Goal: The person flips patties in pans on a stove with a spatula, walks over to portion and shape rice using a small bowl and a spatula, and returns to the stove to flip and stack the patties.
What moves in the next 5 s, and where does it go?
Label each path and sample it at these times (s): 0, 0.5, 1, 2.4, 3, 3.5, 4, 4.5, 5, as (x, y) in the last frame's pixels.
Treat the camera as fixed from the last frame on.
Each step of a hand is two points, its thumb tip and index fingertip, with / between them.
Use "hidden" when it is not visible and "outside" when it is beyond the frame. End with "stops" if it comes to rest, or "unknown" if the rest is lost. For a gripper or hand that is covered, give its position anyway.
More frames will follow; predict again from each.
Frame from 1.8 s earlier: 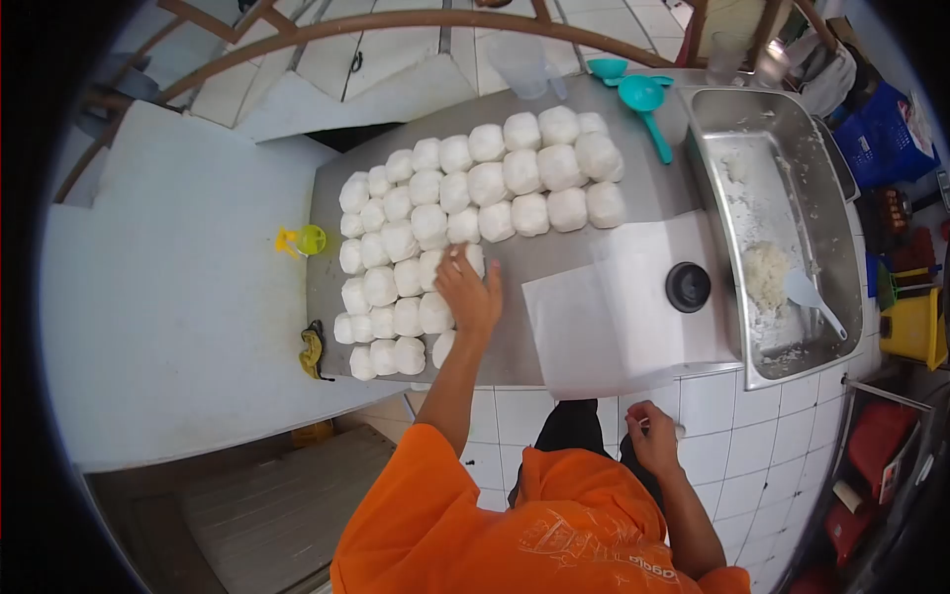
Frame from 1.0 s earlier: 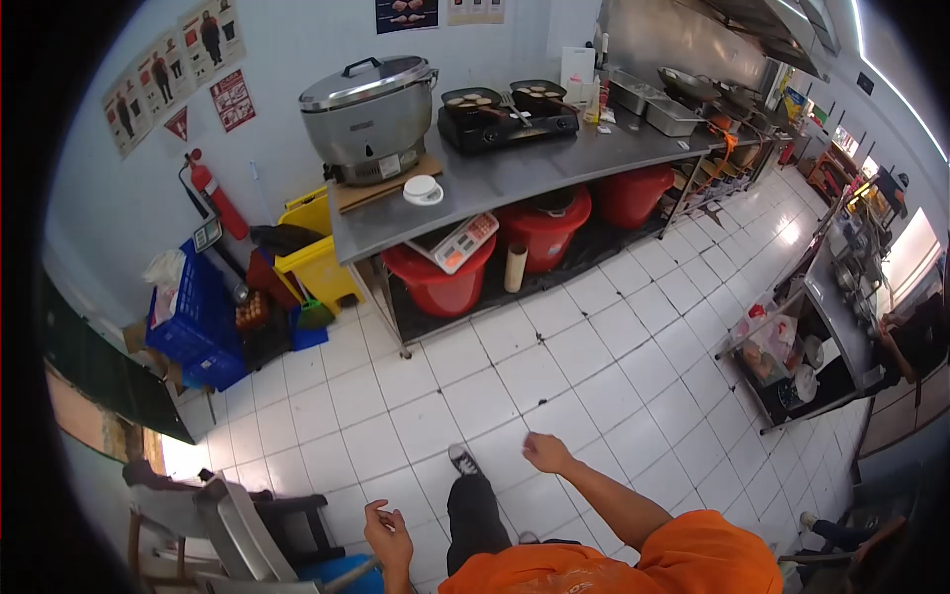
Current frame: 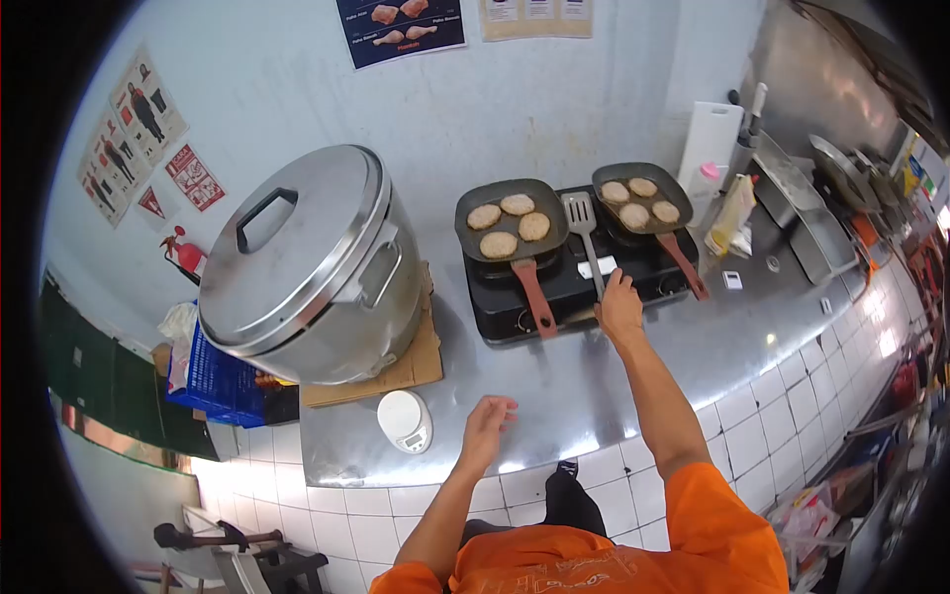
grey slotted spatula: (588, 244) (588, 208) (542, 226) (548, 233) (546, 231) (549, 234) (534, 219) (525, 212) (503, 220)
round patty: (534, 226) (534, 226) (534, 226) (532, 213) (546, 210) (520, 234) (534, 238) stops
round patty: (517, 203) (517, 203) (517, 203) (517, 203) (517, 203) (517, 203) (517, 203) (531, 206) (536, 214)
left hand: (503, 403)/(512, 404) (547, 297)/(555, 306) (548, 296)/(553, 305) (547, 307)/(548, 316) stops
right hand: (603, 306)/(619, 276) (633, 244)/(630, 231) (561, 208)/(564, 210) (575, 252)/(572, 238) (603, 270)/(587, 241) (594, 252)/(587, 242) (566, 235)/(561, 220) (579, 224)/(569, 213) (535, 226)/(532, 218)

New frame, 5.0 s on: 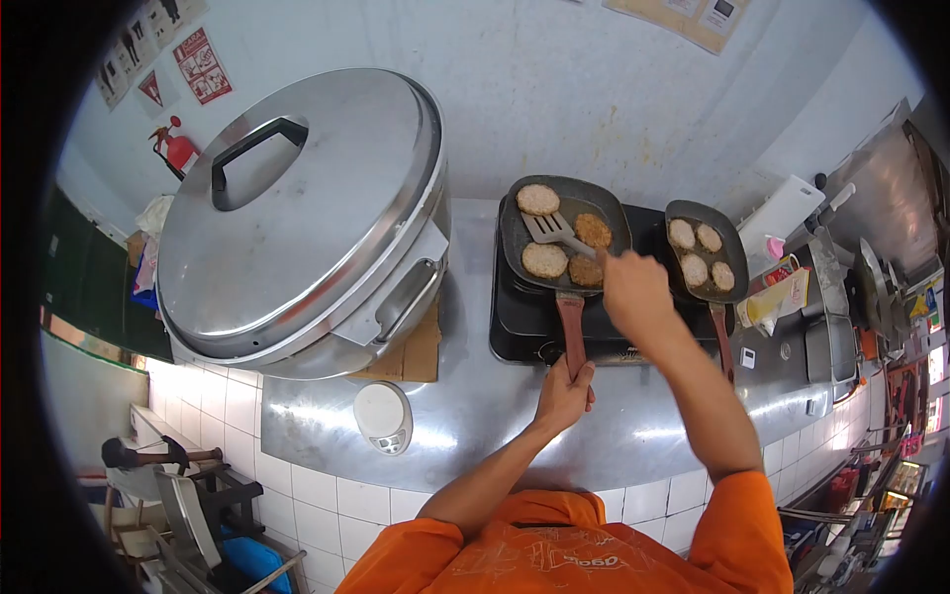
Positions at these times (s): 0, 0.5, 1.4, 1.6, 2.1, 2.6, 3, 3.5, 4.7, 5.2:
grey slotted spatula: (572, 242) (582, 239) (605, 267) (589, 276) (578, 282) (566, 274) (642, 285) (663, 273) (767, 278) (746, 270)
square frying pan with brown handle: (705, 252) (705, 252) (705, 252) (705, 252) (705, 252) (705, 252) (705, 252) (705, 252) (802, 281) (829, 283)
round patty: (537, 199) (533, 215) (555, 209) stops
round patty: (545, 260) (545, 260) (545, 260) (545, 260) (547, 240) (582, 256) (579, 259) (563, 256) stops
left hand: (590, 362)/(586, 367) (592, 362)/(588, 367) (595, 360)/(590, 367) (595, 363)/(590, 367) (593, 363)/(588, 367) (594, 367)/(592, 367) (595, 361)/(589, 354) (598, 362)/(592, 358) (731, 353)/(724, 359) (730, 354)/(726, 361)
right hand: (614, 275)/(611, 260) (634, 289)/(620, 278) (671, 266)/(660, 260) (649, 305)/(637, 287) (627, 343)/(618, 324) (616, 326)/(611, 308) (683, 310)/(670, 299) (696, 299)/(684, 289) (788, 296)/(786, 292) (767, 306)/(759, 301)

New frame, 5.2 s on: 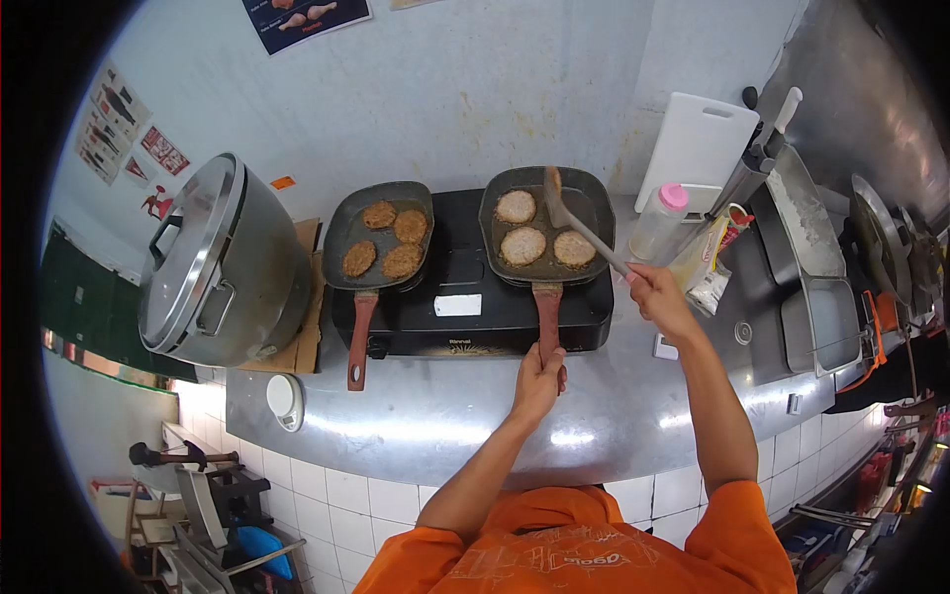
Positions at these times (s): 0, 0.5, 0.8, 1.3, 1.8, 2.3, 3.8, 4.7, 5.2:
grey slotted spatula: (585, 233) (539, 241) (518, 237) (545, 238) (568, 273) (538, 256) (562, 272) (565, 265) (582, 260)
round patty: (522, 245) (522, 245) (522, 245) (522, 245) (522, 245) (505, 220) (511, 243) stops
round patty: (574, 248) (574, 248) (574, 248) (574, 248) (574, 248) (574, 248) (574, 248) (563, 225) (573, 255)
left hand: (561, 347)/(561, 356) (567, 359)/(561, 354) (567, 366)/(558, 353) (568, 364)/(560, 356) (569, 368)/(561, 357) (569, 371)/(559, 362) (570, 371)/(562, 363) (569, 375)/(563, 359) (557, 336)/(563, 351)
right hand: (628, 277)/(621, 272) (602, 259)/(602, 254) (560, 256)/(567, 258) (587, 276)/(583, 261) (636, 270)/(634, 260) (582, 299)/(583, 275) (588, 277)/(598, 282) (621, 327)/(623, 299) (642, 311)/(639, 285)

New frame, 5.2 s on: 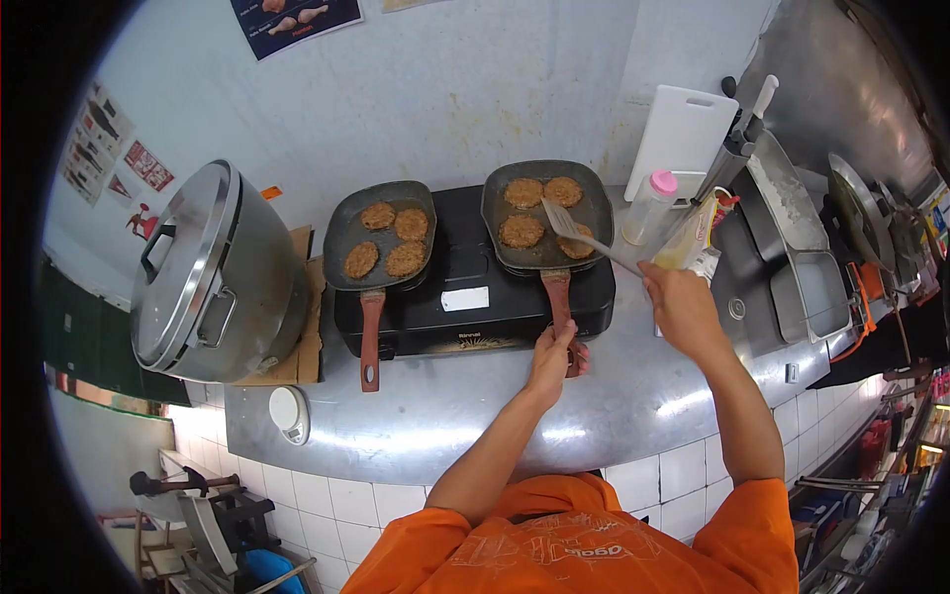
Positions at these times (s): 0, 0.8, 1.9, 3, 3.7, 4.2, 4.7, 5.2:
grey slotted spatula: (591, 242) (601, 248) (589, 230) (620, 224) (585, 233) (429, 343) (435, 284) (459, 263)
square frying pan with brown handle: (548, 215) (521, 223) (533, 211) (531, 217) (557, 214) stops
left hand: (570, 318)/(576, 333) (568, 331)/(569, 350) (559, 323)/(558, 342) (587, 322)/(587, 333) (504, 394)/(510, 393) (357, 342)/(379, 351) (352, 357)/(364, 371) (367, 343)/(384, 354)
right hand: (651, 286)/(645, 262) (649, 289)/(635, 263) (646, 277)/(639, 256) (666, 260)/(653, 243) (628, 283)/(627, 271) (497, 409)/(497, 379) (481, 347)/(481, 308) (466, 335)/(481, 297)

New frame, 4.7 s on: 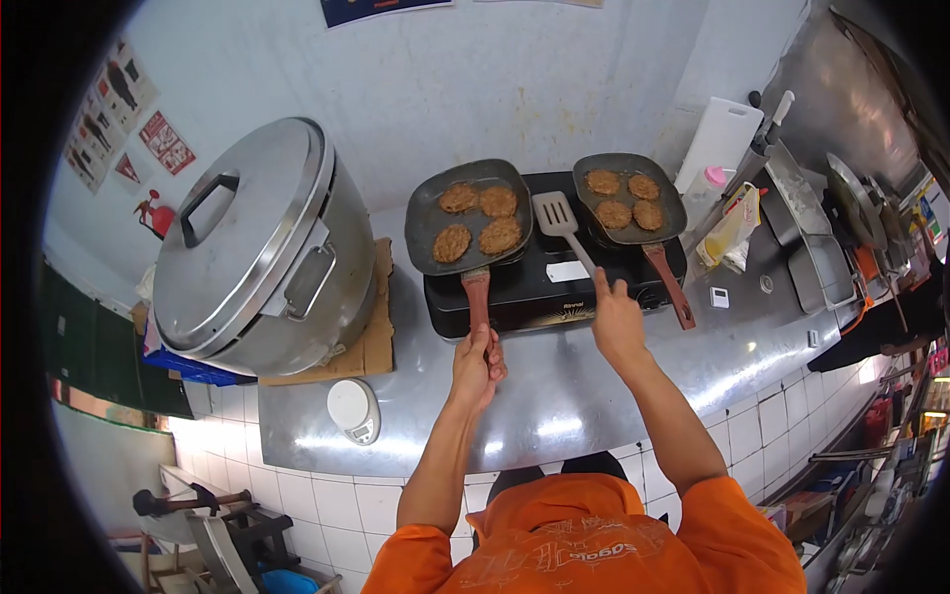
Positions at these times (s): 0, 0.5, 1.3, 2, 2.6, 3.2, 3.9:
left hand: (481, 323)/(495, 338) (494, 309)/(508, 321) (590, 468)/(586, 465) outside outside outside unknown
right hand: (607, 306)/(605, 271) (580, 301)/(591, 266) (626, 437)/(617, 427) outside outside outside outside

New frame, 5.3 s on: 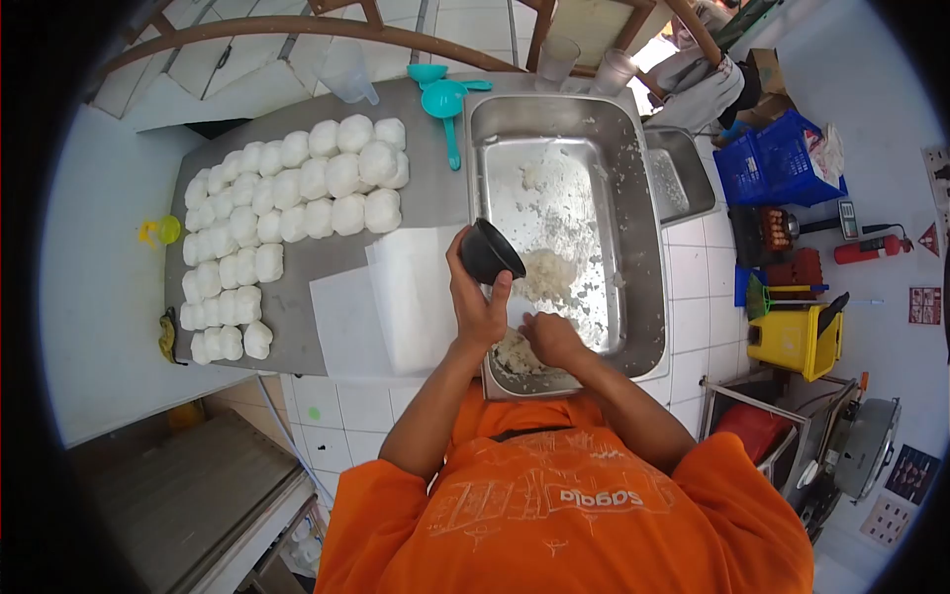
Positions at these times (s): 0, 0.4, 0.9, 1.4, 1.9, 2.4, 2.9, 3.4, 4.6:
small black bowl: (491, 252) (487, 251) (487, 250) (482, 250) (476, 249) (491, 253) (522, 258) (481, 284) (560, 325)
white plastic rice paddle: (521, 313) (524, 285) (521, 292) (548, 162) (576, 152) (556, 256) (550, 298) (582, 306) (621, 298)
left hand: (509, 269)/(467, 228) (503, 265)/(467, 229) (502, 266)/(463, 229) (503, 262)/(458, 227) (506, 255)/(452, 228) (511, 260)/(463, 224) (542, 275)/(503, 221) (504, 296)/(522, 270) (583, 345)/(554, 295)
right hand: (523, 327)/(533, 329) (528, 293)/(542, 291) (517, 308)/(530, 304) (565, 162)/(558, 149) (592, 161)/(592, 160) (582, 252)/(587, 251) (565, 305)/(568, 300) (594, 314)/(596, 317) (647, 330)/(641, 297)

